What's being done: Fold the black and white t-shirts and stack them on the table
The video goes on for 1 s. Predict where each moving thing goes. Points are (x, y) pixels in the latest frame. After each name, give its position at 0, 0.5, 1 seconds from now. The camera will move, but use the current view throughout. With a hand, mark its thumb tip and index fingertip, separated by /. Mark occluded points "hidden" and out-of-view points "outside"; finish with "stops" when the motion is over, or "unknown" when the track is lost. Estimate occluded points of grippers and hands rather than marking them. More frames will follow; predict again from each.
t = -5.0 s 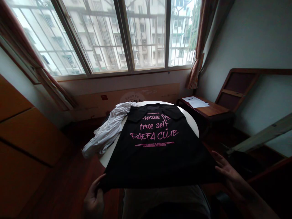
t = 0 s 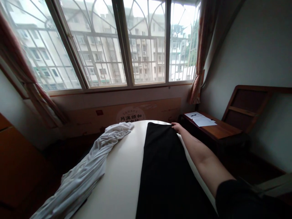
black t-shirt with pink lettering: (167, 170) (169, 176) (176, 202)
right hand: (169, 124)/(170, 124) (174, 128)/(173, 121) unknown

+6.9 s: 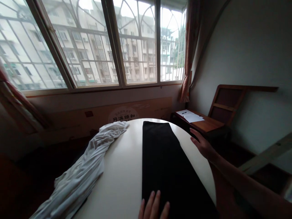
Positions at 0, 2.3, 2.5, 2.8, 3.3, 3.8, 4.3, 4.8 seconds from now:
black t-shirt with pink lettering: (168, 167) (175, 183) (174, 190) (176, 215) (180, 216) (165, 165) (163, 167) (165, 169)
right hand: (190, 137)/(189, 130) outside outside outside unknown

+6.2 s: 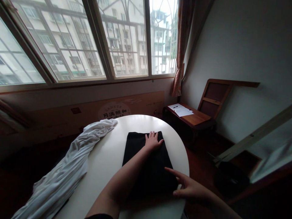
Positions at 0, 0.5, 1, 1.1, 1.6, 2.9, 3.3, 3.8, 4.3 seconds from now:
left hand: (164, 140)/(158, 133) (164, 140)/(160, 133) (167, 142)/(165, 135) (166, 142)/(165, 135) (157, 138)/(155, 130) (139, 142)/(135, 136) (146, 172)/(145, 158) (140, 177)/(139, 163) (140, 180)/(139, 163)
right hand: (174, 197)/(164, 168) (183, 187)/(176, 178) (155, 194)/(146, 177) (154, 197)/(147, 175) (154, 198)/(146, 177) (149, 142)/(150, 135) (150, 142)/(150, 135) (144, 163)/(144, 149) (164, 166)/(162, 155)

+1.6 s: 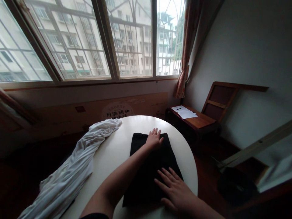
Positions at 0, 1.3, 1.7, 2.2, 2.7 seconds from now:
left hand: (163, 139)/(160, 132) (145, 143)/(140, 137) (152, 175)/(150, 160) (147, 180)/(145, 165) (147, 183)/(145, 165)
right hand: (162, 203)/(153, 180) (155, 143)/(155, 136) (155, 144)/(155, 137) (150, 165)/(150, 151) (171, 169)/(168, 157)

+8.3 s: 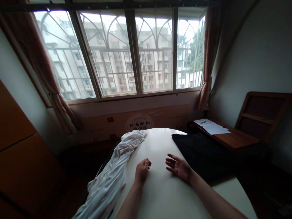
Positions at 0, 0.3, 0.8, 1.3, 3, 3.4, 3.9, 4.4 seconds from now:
white t-shirt: (113, 173) (113, 173) (113, 173) (113, 173) (166, 190) (169, 182) (176, 194) (173, 198)
left hand: (148, 158)/(151, 166) (148, 159)/(151, 166) (148, 159)/(151, 167) (140, 150)/(141, 149) unknown
right hand: (172, 156)/(169, 155) (169, 160)/(166, 158) (169, 161)/(167, 160) (171, 158)/(167, 160) (172, 171)/(167, 163) (192, 147)/(176, 152) (208, 141)/(206, 140) (167, 184)/(162, 159)

